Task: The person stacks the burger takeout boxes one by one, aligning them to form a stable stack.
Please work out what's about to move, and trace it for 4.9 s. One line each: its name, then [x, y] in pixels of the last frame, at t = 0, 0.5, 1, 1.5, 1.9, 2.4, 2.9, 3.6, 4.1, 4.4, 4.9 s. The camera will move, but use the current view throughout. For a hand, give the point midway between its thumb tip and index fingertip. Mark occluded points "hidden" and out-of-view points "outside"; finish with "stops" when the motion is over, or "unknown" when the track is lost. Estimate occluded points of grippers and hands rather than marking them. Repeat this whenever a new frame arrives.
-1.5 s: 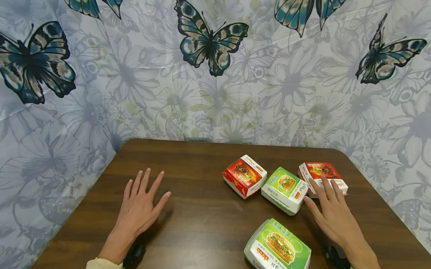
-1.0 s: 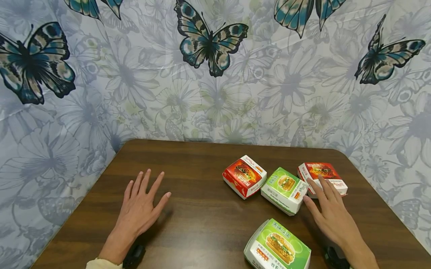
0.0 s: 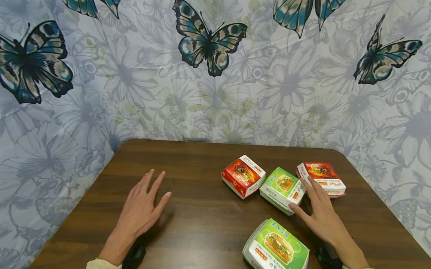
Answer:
green and white burger box: [283, 191] [283, 191] [283, 191] [283, 191] [283, 191] [283, 191] [283, 191] [280, 192] [276, 192] [273, 193] [269, 195]
right hand: [297, 192] [295, 192] [294, 195] [293, 195] [293, 194] [294, 195] [294, 195] [291, 197] [288, 199] [285, 199] [281, 202]

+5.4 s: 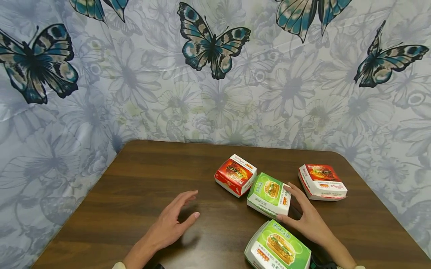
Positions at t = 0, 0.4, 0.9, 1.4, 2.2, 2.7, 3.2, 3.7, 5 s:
green and white burger box: [269, 196] [267, 195] [262, 195] [258, 197] [249, 198] [245, 200] [240, 202] [237, 205] [235, 205]
green and white burger box: [278, 250] [278, 250] [278, 250] [278, 250] [271, 250] [268, 252] [265, 253] [264, 255] [261, 256]
red and white burger box: [236, 176] [233, 174] [228, 174] [224, 173] [219, 169] [218, 167] stops
left hand: [198, 204] [199, 204] [206, 203] [217, 201] [225, 200] stops
right hand: [281, 202] [279, 201] [275, 200] [271, 198] [265, 197] [259, 199] [254, 201] stops

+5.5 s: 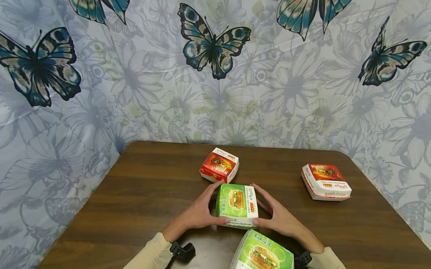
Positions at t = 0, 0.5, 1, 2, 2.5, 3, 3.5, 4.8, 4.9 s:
right hand: [253, 202] [254, 202] [253, 203] [259, 202] [266, 205] [267, 215] [271, 221] [272, 244] [270, 245]

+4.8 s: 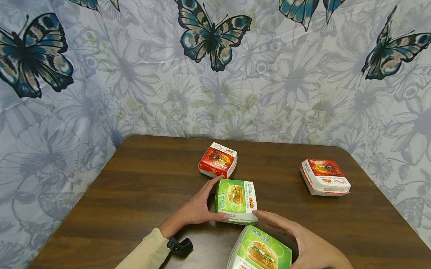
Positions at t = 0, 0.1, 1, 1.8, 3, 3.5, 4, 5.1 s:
green and white burger box: [260, 254] [260, 254] [258, 257] [257, 256] [257, 255] [257, 253] [259, 251] [262, 240]
right hand: [270, 241] [267, 242] [259, 251] [258, 251] [259, 248] [260, 247] [264, 245] [276, 231]

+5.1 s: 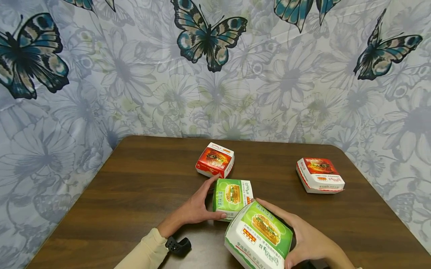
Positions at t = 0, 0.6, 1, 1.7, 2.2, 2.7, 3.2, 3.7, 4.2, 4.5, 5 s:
green and white burger box: [233, 198] [233, 198] [230, 197] [224, 198] [222, 200] [221, 202] [227, 191] [225, 190] stops
green and white burger box: [259, 238] [261, 232] [259, 225] [256, 207] [253, 201] [250, 200] [245, 221] [244, 218] [243, 216] stops
right hand: [273, 228] [278, 221] [272, 212] [266, 198] [263, 194] [263, 191] [261, 197] [257, 195] [256, 192] [254, 196] [253, 201]

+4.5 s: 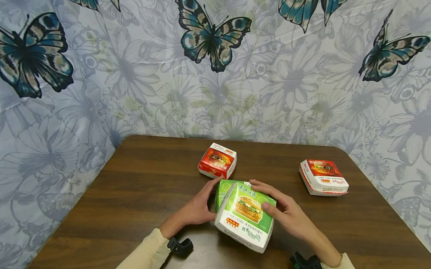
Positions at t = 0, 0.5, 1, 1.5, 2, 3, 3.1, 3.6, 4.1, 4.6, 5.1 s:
green and white burger box: [225, 190] [225, 189] [224, 188] [224, 185] [227, 194] [233, 214] stops
green and white burger box: [246, 217] [244, 218] [242, 218] [241, 212] [242, 204] [244, 190] [244, 190] [243, 189] [243, 187] stops
right hand: [257, 198] [256, 203] [257, 209] [256, 204] [257, 199] [257, 188] [257, 188] [257, 187] [258, 190] [259, 194] [255, 194]

